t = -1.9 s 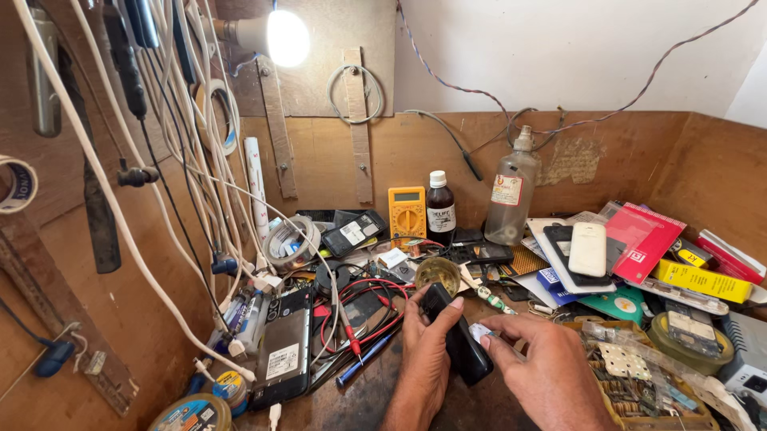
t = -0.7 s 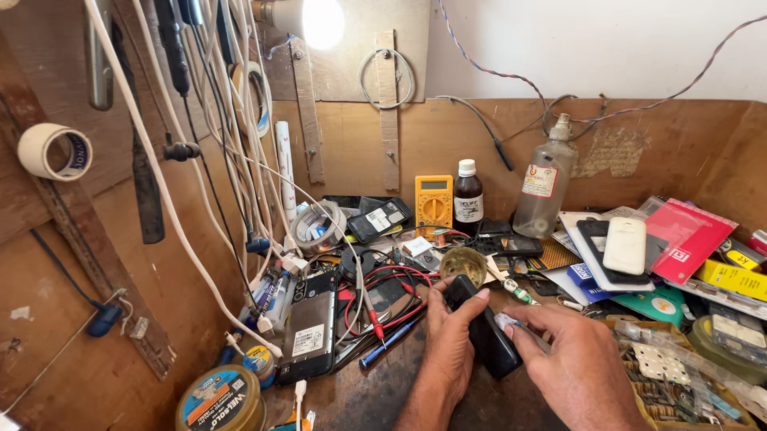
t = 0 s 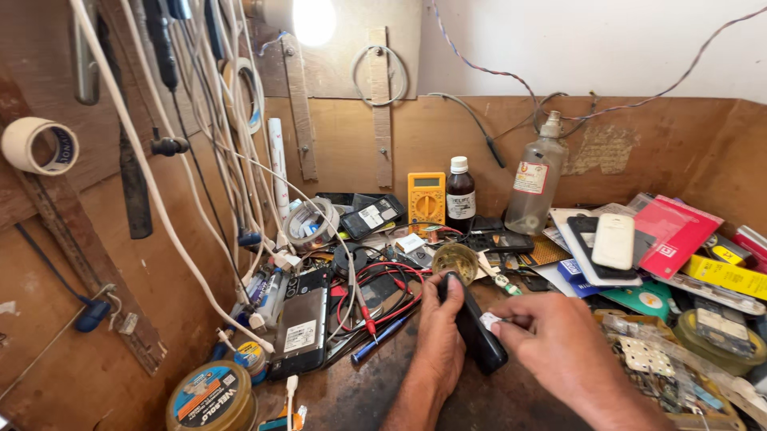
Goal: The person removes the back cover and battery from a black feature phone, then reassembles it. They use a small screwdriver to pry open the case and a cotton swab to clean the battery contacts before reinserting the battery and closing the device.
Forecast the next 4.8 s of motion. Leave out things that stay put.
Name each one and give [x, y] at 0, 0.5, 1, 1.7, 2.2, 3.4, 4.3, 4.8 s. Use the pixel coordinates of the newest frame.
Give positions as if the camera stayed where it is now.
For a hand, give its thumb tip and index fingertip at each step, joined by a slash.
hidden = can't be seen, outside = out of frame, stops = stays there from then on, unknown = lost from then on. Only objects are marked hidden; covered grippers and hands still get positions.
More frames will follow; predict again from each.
black feature phone: [472, 326] [475, 324] [479, 325] [479, 326] [479, 326] [482, 330] [480, 332] [487, 337]
black phone back cover: [476, 327] [479, 326] [483, 327] [481, 328] [481, 328] [485, 333] [483, 334] [490, 339]
flat metal pry tool with white label: [496, 324] [496, 321] [505, 288] [480, 283] [490, 297] [480, 282] [491, 293] [497, 299]
left hand: [450, 277]/[454, 274] [466, 283]/[458, 275] [487, 299]/[462, 270] [485, 300]/[461, 269] [487, 299]/[462, 269] [489, 305]/[465, 269] [480, 299]/[465, 268] [498, 319]/[484, 276]
right hand: [489, 322]/[488, 305] [494, 326]/[498, 318] [495, 286]/[502, 280] [475, 281]/[483, 267] [472, 283]/[477, 284] [476, 285]/[482, 275] [468, 289]/[469, 282] [497, 301]/[502, 302]

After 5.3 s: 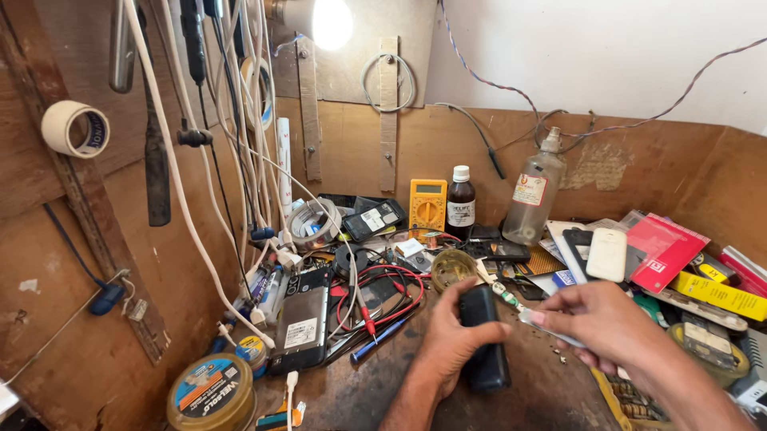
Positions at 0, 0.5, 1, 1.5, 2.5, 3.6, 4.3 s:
black feature phone: [483, 340] [486, 322] stops
black phone back cover: [483, 340] [486, 322] stops
flat metal pry tool with white label: [554, 330] [541, 362] [553, 366] [556, 376] [521, 315] [530, 313] [554, 362]
left hand: [505, 332]/[476, 283] [463, 287]/[478, 282] [475, 298]/[478, 281] [503, 335]/[470, 277] [505, 346]/[464, 272] [511, 338]/[463, 278] [503, 339]/[459, 276]
right hand: [534, 320]/[546, 325] [493, 374]/[513, 331] [496, 363]/[514, 341] [503, 364]/[514, 344] [498, 312]/[505, 299] [499, 307]/[503, 298] [524, 325]/[537, 312]

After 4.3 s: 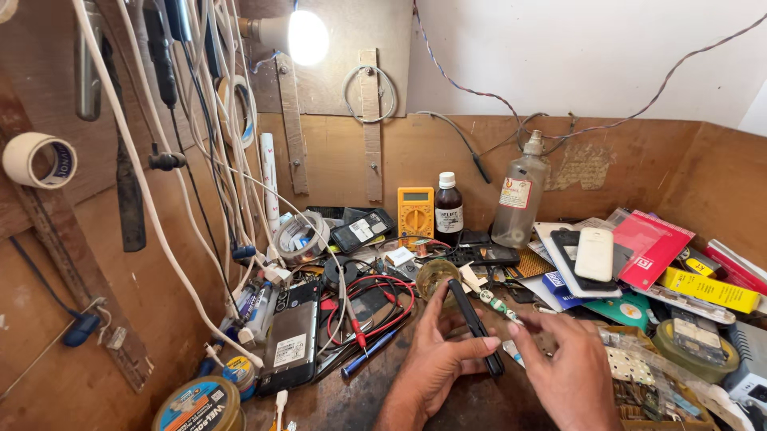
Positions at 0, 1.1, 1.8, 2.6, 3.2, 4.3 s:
black feature phone: [475, 326] [489, 337] [489, 340] [497, 344] [486, 331] [519, 368]
black phone back cover: [478, 326] [491, 337] [491, 340] [499, 344] [486, 327] [490, 368]
left hand: [491, 344]/[447, 282] [499, 354]/[468, 289] [495, 356]/[468, 295] [503, 363]/[476, 293] [473, 322]/[474, 291] [514, 351]/[483, 307]
right hand: [513, 328]/[525, 314] [492, 320]/[497, 325] [489, 317]/[486, 303] [483, 297]/[492, 301] [533, 344]/[525, 335] [524, 349]/[517, 359]

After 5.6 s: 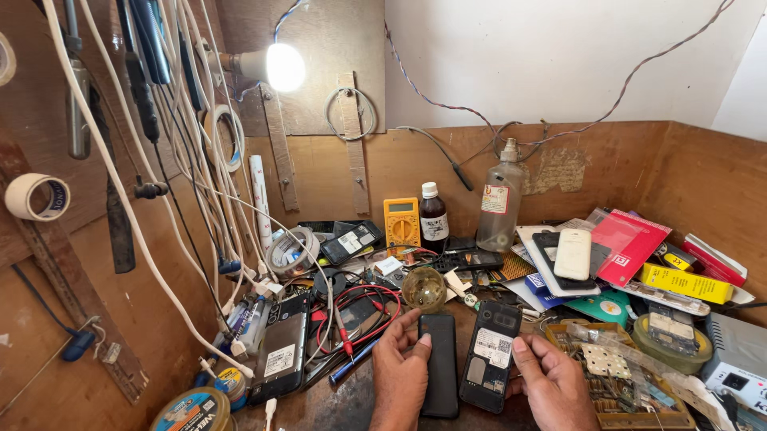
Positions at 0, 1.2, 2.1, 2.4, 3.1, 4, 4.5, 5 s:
black feature phone: [490, 356] [492, 357] [529, 351] [527, 353] [472, 339] [470, 336] [465, 334] [466, 331]
black phone back cover: [437, 364] [426, 343] [492, 274] [501, 275] [495, 287] stops
clear plastic bag: [611, 237] [611, 237] [611, 237] [611, 237] [611, 237] [611, 237] [611, 235] [618, 212]
left hand: [426, 339]/[416, 311] [429, 347]/[415, 303] [491, 275]/[484, 249] [502, 275]/[498, 244] [455, 326]/[456, 323] [462, 349]/[459, 332] [463, 352]/[466, 338] [465, 348]/[467, 337]
right hand: [518, 336]/[500, 343] [516, 338]/[505, 350] [553, 335]/[547, 334] [550, 337]/[542, 338] [519, 333]/[507, 343] [637, 247]/[640, 253] [607, 243]/[614, 247] [642, 212]/[637, 214]

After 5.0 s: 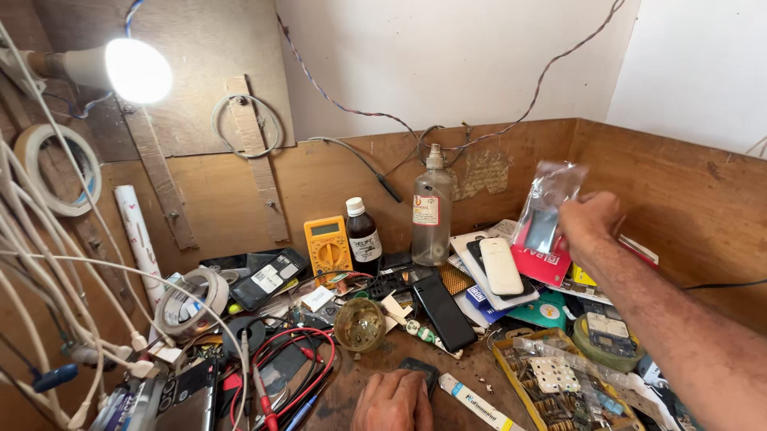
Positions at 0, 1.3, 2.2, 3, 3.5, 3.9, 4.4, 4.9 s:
black feature phone: [419, 376] outside outside [402, 413] [401, 420] [368, 417] [374, 407] [373, 400]
black phone battery: [542, 230] [422, 356] [377, 374] [454, 370] [471, 371] [460, 374] [456, 376] [387, 402]
clear plastic bag: [549, 210] [414, 360] [569, 295] [536, 270] stops
left hand: [419, 387]/[419, 372] [369, 362]/[385, 349] [386, 370]/[377, 347] [423, 404]/[387, 366] [418, 413]/[382, 373] [376, 371]/[378, 374] [356, 373]/[372, 338] [358, 372]/[374, 337]
right hand: [571, 208]/[566, 210] [468, 336]/[463, 341] [559, 283]/[557, 277] [478, 361]/[468, 363] [493, 360]/[483, 366] [487, 361]/[475, 365] [474, 368]/[463, 345] [403, 390]/[398, 365]

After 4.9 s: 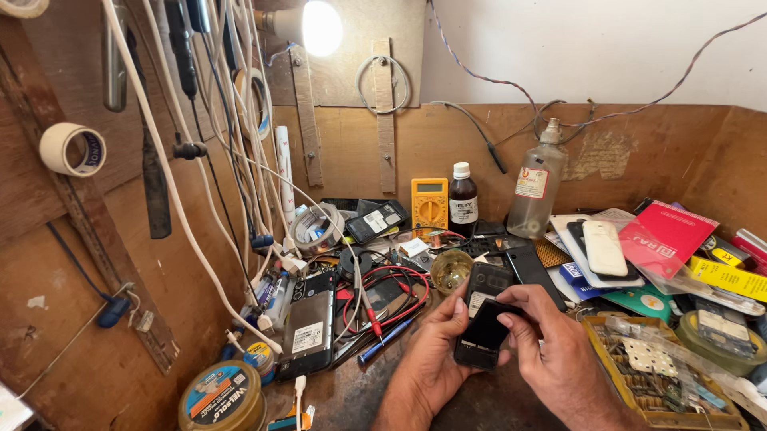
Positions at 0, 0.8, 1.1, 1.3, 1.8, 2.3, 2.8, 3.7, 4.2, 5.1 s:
black feature phone: [483, 314] [478, 321] [477, 321] [474, 325] [489, 330] [491, 337] [490, 338] [464, 310] [457, 307] [468, 311]
black phone battery: [489, 326] [480, 328] [478, 328] [474, 331] [486, 339] [488, 344] [487, 344] hidden hidden hidden
left hand: [460, 301]/[475, 280] [457, 301]/[472, 280] [455, 300]/[471, 280] [456, 303]/[473, 288] [472, 295]/[497, 299] [482, 298]/[500, 303] [483, 299]/[500, 304] [439, 297]/[457, 284] [463, 325]/[445, 280] [478, 329]/[456, 279]
right hand: [505, 319]/[504, 298] [486, 328]/[487, 297] [483, 330]/[483, 295] [480, 330]/[479, 296] [509, 309]/[492, 324] [508, 315]/[495, 323] [508, 317]/[496, 321] [536, 303]/[506, 313] [528, 305]/[503, 315] [522, 310]/[499, 321]

